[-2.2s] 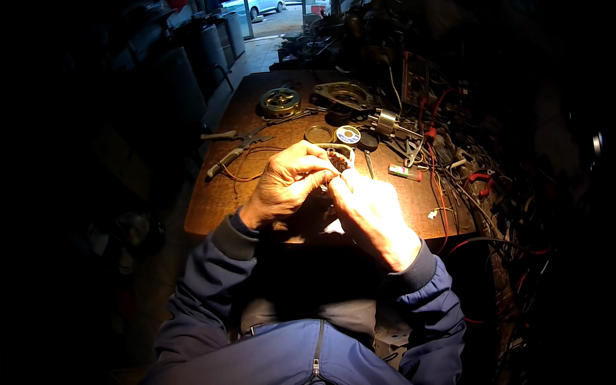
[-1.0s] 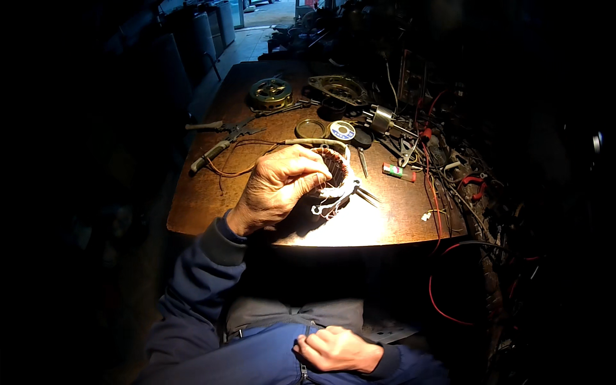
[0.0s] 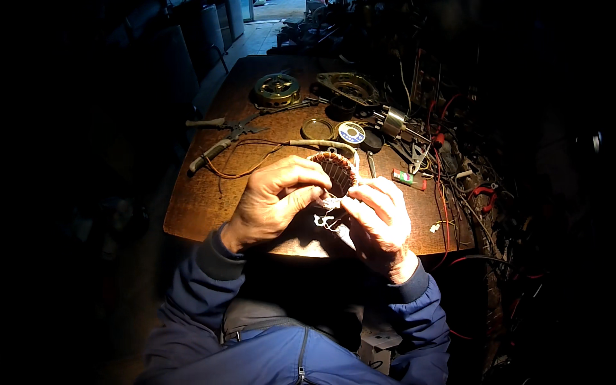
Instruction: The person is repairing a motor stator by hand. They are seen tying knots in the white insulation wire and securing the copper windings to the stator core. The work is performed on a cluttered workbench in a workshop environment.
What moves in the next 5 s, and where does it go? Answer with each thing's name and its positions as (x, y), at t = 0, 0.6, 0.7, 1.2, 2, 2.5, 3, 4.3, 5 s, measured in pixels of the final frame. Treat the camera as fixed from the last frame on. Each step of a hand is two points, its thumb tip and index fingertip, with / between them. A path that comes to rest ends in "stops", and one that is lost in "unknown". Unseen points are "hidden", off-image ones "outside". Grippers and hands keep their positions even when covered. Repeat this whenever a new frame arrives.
white binding string: (326, 200) (333, 216) (336, 223) (327, 222) (316, 206) (329, 217) (334, 230) (323, 231) (331, 236)
left hand: (317, 193)/(328, 182) (331, 221)/(329, 211) (334, 224)/(332, 215) (322, 220)/(321, 218) (333, 198)/(321, 193) (341, 206)/(330, 198) (329, 247)/(326, 238) (327, 245)/(317, 232) (311, 189)/(324, 205)

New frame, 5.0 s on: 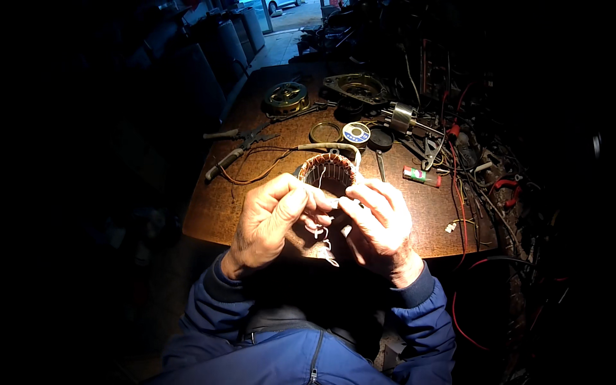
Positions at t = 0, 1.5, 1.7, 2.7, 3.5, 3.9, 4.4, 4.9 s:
white binding string: (322, 236) (331, 210) (331, 211) (325, 220) (302, 225) (312, 197) stops
left hand: (300, 189)/(317, 205) (327, 229)/(331, 223) (323, 233)/(328, 227) (323, 221)/(325, 216) (317, 193)/(297, 211) (303, 185)/(292, 201) (283, 172)/(277, 194) (286, 176)/(278, 193)
right hand: (354, 226)/(346, 200) (354, 225)/(347, 199) (354, 225)/(347, 200) (349, 225)/(347, 202) (350, 226)/(347, 201) (347, 222)/(343, 202) (342, 222)/(352, 189) (308, 220)/(353, 176)

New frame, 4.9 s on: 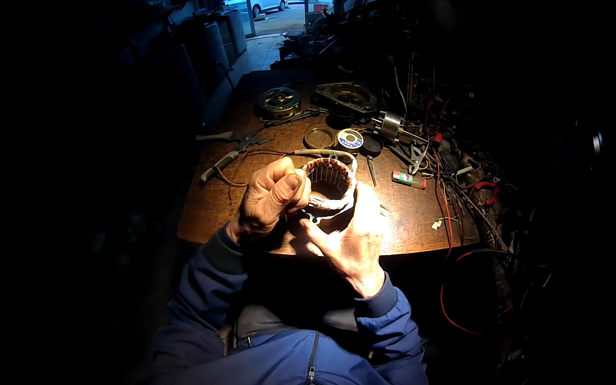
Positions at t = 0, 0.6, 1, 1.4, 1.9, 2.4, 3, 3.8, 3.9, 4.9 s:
motor stator with copper windings: (327, 188) (336, 181) (335, 184) (335, 184) (340, 180) (340, 185) stops
white binding string: (316, 199) (348, 199) (329, 225) (333, 234) (317, 248) (319, 249) (340, 239) (327, 249) (328, 249) (354, 205)
left hand: (296, 178)/(284, 195) (331, 208)/(325, 220) (321, 233)/(310, 244) (298, 228)/(303, 222) (342, 210)/(356, 200) (329, 191)/(331, 194) (321, 183)/(323, 189) (311, 175)/(316, 181) (311, 175)/(316, 180) (309, 170)/(316, 179)
right hand: (307, 221)/(350, 178) (347, 219)/(374, 168) (339, 227)/(335, 224) (322, 249)/(325, 251) (290, 283)/(295, 282) (313, 306)/(313, 302) (355, 287)/(356, 286) (351, 284)/(354, 283) (354, 282)/(358, 280) (376, 235)/(377, 234)

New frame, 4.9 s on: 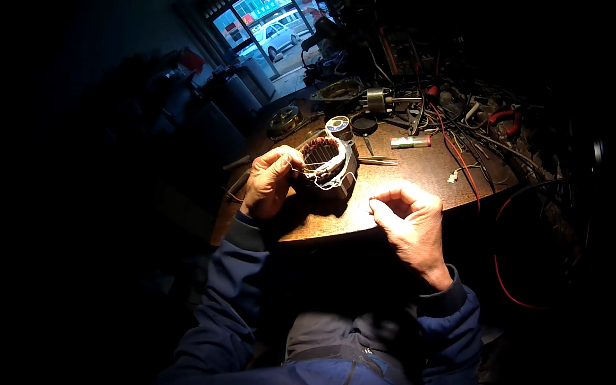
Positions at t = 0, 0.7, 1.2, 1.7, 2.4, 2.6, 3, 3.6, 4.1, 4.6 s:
white binding string: (339, 177) (317, 170) (316, 169) (319, 162) (320, 161) (319, 158) (319, 169) (313, 175) (314, 176) (312, 168)
left hand: (287, 157)/(299, 164) (274, 149)/(288, 159) (282, 147)/(295, 156) (310, 165)/(321, 154) (309, 163)/(317, 165) (311, 165)/(318, 165) (310, 165)/(316, 167) (308, 163)/(313, 168) (309, 161)/(317, 168) (296, 152)/(313, 161)
right hand: (373, 203)/(375, 203) (364, 186)/(367, 188) (348, 177)/(352, 177) (335, 158)/(336, 151) (332, 172)/(334, 164) (318, 171)/(320, 166) (325, 178)/(328, 177) (318, 183)/(319, 172) (324, 183)/(321, 175) (387, 176)/(385, 176)

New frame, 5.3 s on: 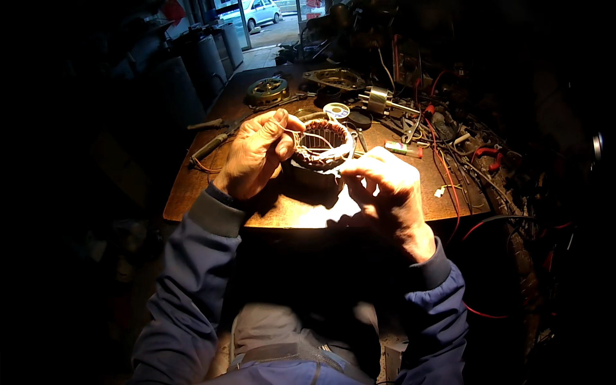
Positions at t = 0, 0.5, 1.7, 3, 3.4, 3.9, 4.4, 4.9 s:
white binding string: (320, 142) (320, 147) (318, 144) (315, 152) stops
left hand: (280, 108)/(303, 128) (286, 108)/(305, 127) (290, 110)/(309, 128) (296, 115)/(313, 132) (295, 116)/(313, 134) (295, 119)/(315, 135) (297, 123)/(316, 140) (300, 126)/(318, 143)
right hand: (353, 179)/(347, 172) (347, 170)/(345, 165) (343, 165)/(339, 158) (334, 172)/(337, 164) (335, 182)/(342, 166) (339, 179)/(343, 173) (336, 173)/(341, 170) (343, 170)/(343, 166)

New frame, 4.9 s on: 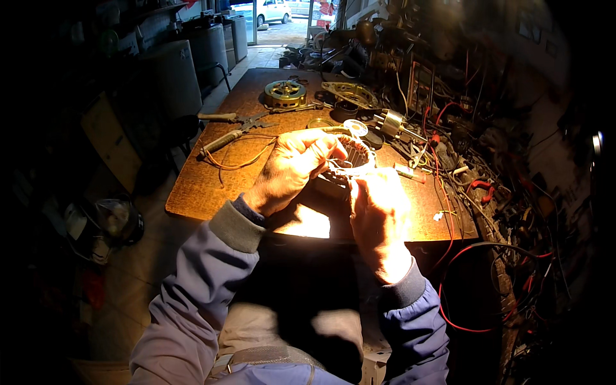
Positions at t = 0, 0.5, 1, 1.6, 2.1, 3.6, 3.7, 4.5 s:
motor stator with copper windings: (348, 164) (343, 157) (330, 160) (332, 169) (342, 167) (342, 178) (343, 178) (339, 162)
white binding string: (338, 167) (346, 183) (349, 202) (347, 201) (356, 205) (346, 226) (347, 227) (339, 188)
left hand: (331, 139)/(342, 157) (333, 175)/(338, 182) (349, 224)/(345, 205) (351, 216)/(344, 201) (355, 220)/(349, 207) (349, 235)/(343, 223) (350, 235)/(344, 223) (347, 227)/(342, 214)
right hand: (359, 185)/(361, 182) (378, 182)/(379, 165) (360, 173)/(353, 172) (361, 182)/(360, 176) (374, 164)/(365, 160) (376, 182)/(365, 182) (374, 183)/(363, 185) (375, 141)/(370, 132)

